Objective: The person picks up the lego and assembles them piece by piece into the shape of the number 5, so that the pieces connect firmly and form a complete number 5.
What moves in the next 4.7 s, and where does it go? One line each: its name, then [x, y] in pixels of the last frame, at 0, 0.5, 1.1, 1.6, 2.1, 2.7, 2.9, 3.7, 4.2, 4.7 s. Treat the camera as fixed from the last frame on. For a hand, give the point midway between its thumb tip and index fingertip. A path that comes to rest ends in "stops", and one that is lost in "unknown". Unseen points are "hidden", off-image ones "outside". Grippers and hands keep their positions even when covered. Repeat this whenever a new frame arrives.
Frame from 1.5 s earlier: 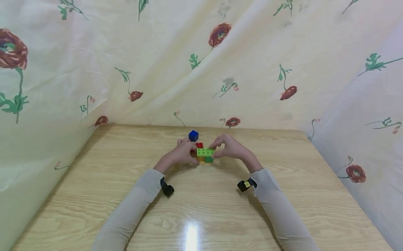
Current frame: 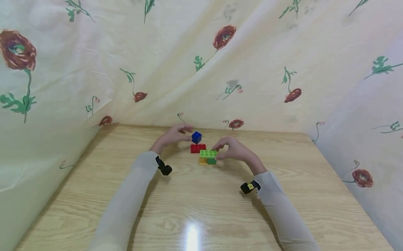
left hand: [199, 134] [199, 135] [201, 138] [202, 138] [202, 138] [199, 139] [199, 140] [199, 141] [197, 141] [195, 140]

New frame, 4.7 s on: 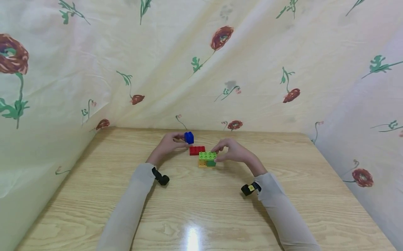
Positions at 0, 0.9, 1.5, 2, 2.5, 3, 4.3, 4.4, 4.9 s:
blue lego brick: [189, 138] [200, 139] [204, 146] [205, 148] stops
left hand: [194, 141] [204, 142] [208, 148] [208, 151] stops

